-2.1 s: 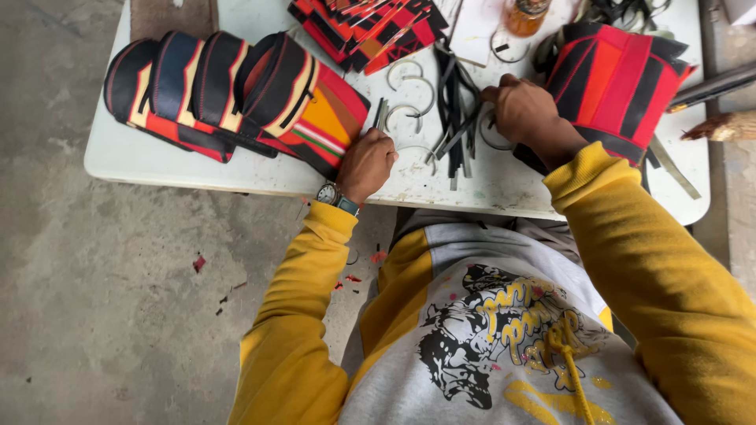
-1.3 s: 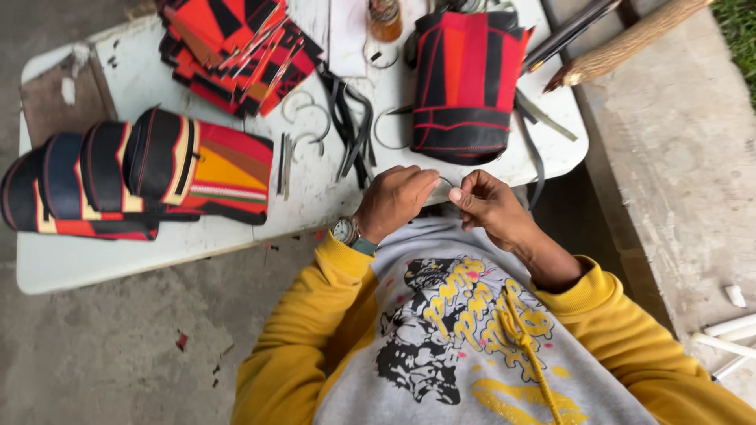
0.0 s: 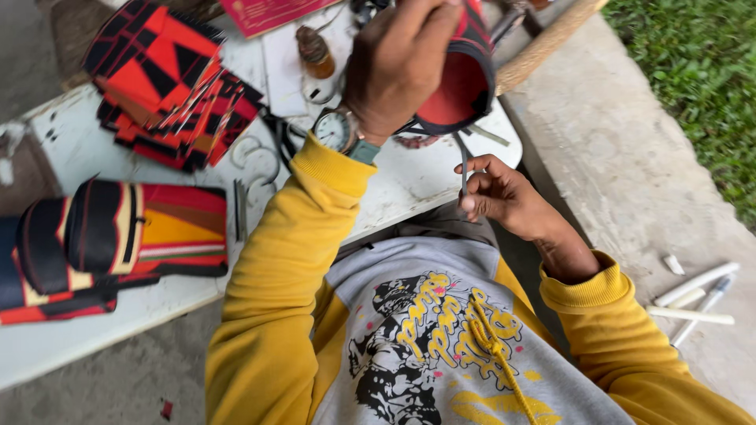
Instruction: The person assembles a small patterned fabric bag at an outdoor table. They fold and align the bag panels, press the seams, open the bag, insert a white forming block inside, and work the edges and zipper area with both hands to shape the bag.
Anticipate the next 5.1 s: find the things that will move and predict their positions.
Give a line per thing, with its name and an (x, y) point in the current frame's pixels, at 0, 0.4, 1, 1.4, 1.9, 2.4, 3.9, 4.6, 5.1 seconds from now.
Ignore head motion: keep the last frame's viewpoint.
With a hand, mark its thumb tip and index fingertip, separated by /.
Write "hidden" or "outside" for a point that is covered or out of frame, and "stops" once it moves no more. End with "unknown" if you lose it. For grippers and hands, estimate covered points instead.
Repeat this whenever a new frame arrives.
red and black patchwork bag shell: (455, 65) (614, 83) (649, 103) (667, 132) (656, 102) (637, 118) (619, 141) (619, 143) (660, 144)
short dark gray strip: (464, 168) (540, 186) outside outside (709, 140) hidden hidden hidden hidden
left hand: (437, 31)/(454, 3) (615, 100)/(630, 98) (592, 69)/(622, 48) (586, 28)/(596, 20) (589, 142)/(596, 73) (554, 156)/(594, 100) (534, 190)/(541, 184) (535, 194)/(553, 181) (745, 116)/outside
right hand: (467, 201)/(462, 177) (539, 226)/(538, 193) outside (741, 161)/(744, 162) (668, 164)/(679, 165) (628, 134)/(633, 121) (652, 108)/(664, 91) (647, 107)/(662, 88) (616, 115)/(637, 91)

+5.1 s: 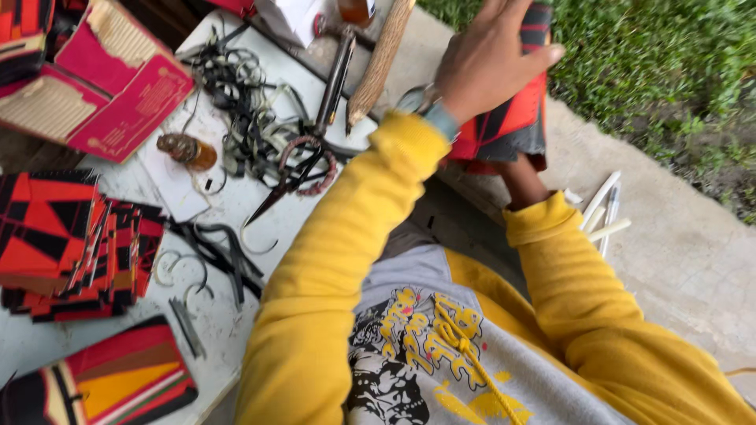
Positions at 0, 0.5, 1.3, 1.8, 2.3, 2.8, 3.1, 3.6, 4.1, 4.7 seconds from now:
red and black patchwork bag shell: (514, 94) (493, 103) (487, 71) (470, 68) (469, 68) (471, 74) (472, 68) (470, 64) stops
left hand: (557, 49)/outside (528, 67)/outside (441, 115)/(439, 85) (434, 107)/(446, 100) (452, 120)/(452, 112) (446, 123)/(448, 118) (449, 119)/(451, 116) (447, 119)/(448, 114) (448, 119)/(450, 115) (447, 112)/(447, 108)
right hand: (473, 82)/(481, 54) (494, 48)/(489, 18) (489, 41)/(487, 33) (469, 44)/(468, 35) (469, 51)/(470, 42) (475, 61)/(479, 52) (475, 69)/(482, 61) (484, 110)/(500, 99) (500, 134)/(517, 120) (509, 138)/(525, 122)

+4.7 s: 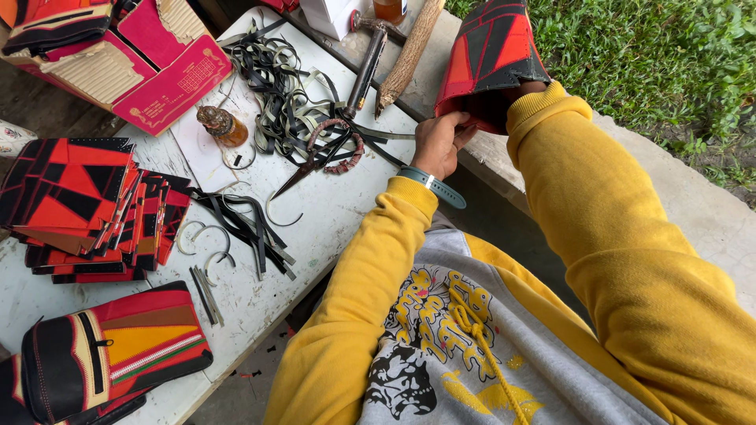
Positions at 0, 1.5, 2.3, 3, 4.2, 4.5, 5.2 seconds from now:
red and black patchwork bag shell: (491, 59) (495, 67) stops
right hand: (523, 139)/(539, 125) (529, 141)/(544, 128) (522, 127)/(534, 111) (523, 130)/(546, 130) (525, 155)/(539, 143) stops

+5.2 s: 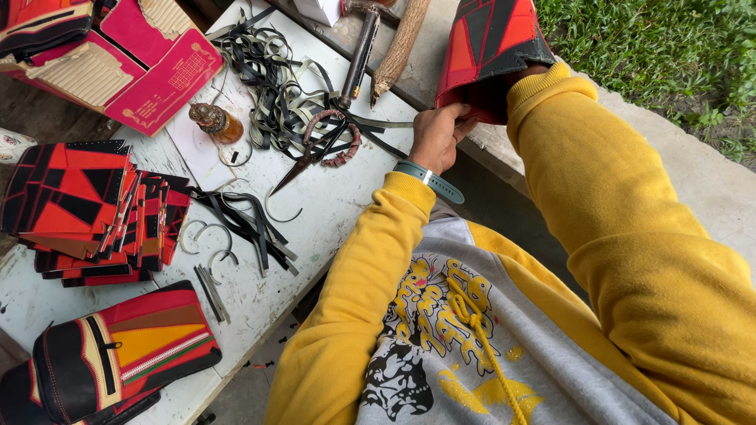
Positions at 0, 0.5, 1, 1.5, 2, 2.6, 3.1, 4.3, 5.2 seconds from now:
red and black patchwork bag shell: (494, 50) (494, 52) (492, 49) (493, 45) (488, 66) (497, 61) (476, 77) (485, 58) (485, 58)
left hand: (468, 100)/(469, 95) (467, 99)/(470, 93) (469, 98)/(471, 94) (469, 93)/(471, 88) (465, 118)/(464, 108) (498, 123)/(481, 59) (437, 124)/(433, 73) (448, 134)/(443, 92) (448, 114)/(445, 76)
right hand: (529, 131)/(541, 121) (528, 128)/(539, 121) (532, 124)/(541, 120) (531, 117)/(538, 114) (474, 47)/(470, 34) (470, 94)/(461, 84) (476, 156)/(467, 138) (466, 73)/(462, 34) (482, 150)/(474, 116)

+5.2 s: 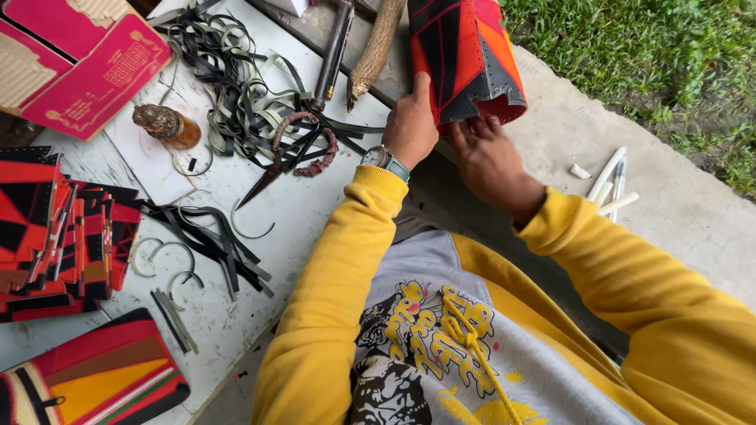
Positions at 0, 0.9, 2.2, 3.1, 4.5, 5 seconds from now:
short dark gray strip: hidden hidden hidden hidden (272, 249) (288, 164)
left hand: (426, 114)/(423, 74) (420, 137)/(419, 98) (428, 126)/(427, 87) (438, 119)/(421, 70) (258, 219)/(265, 212) (280, 167)/(279, 163)
right hand: (461, 153)/(453, 118) (438, 51)/(435, 32) (455, 112)/(444, 100) (462, 159)/(462, 121) (465, 143)/(458, 124) (408, 170)/(404, 148)

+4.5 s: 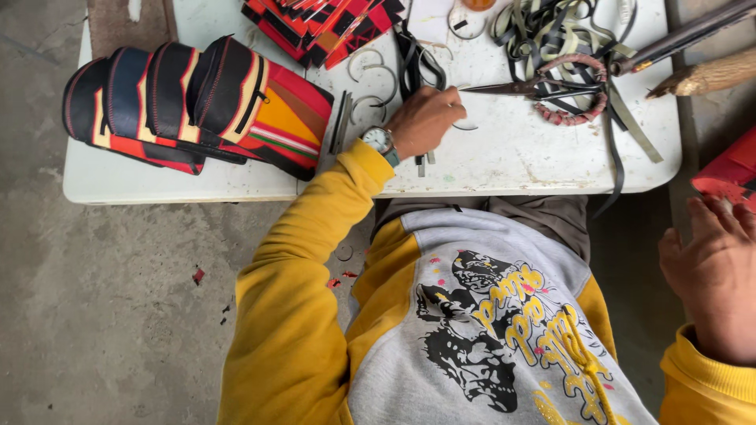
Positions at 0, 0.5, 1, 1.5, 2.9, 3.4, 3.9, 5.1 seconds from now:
red and black patchwork bag shell: (732, 171) (732, 171) (732, 171) outside outside outside outside outside
short dark gray strip: (430, 151) (532, 98) (674, 228) outside hidden hidden hidden hidden
left hand: (446, 120)/(456, 120) (525, 94)/(526, 90) (737, 187)/outside outside (681, 146)/(721, 111) (668, 169)/(665, 162) (624, 233)/(654, 201) (617, 206)/(673, 183)
right hand: (680, 232)/(696, 210) (629, 201)/(645, 180) (675, 246)/(673, 244) (742, 216)/(733, 228) (713, 158)/(736, 146) (685, 167)/(722, 147) (732, 155)/(740, 128) (754, 127)/outside

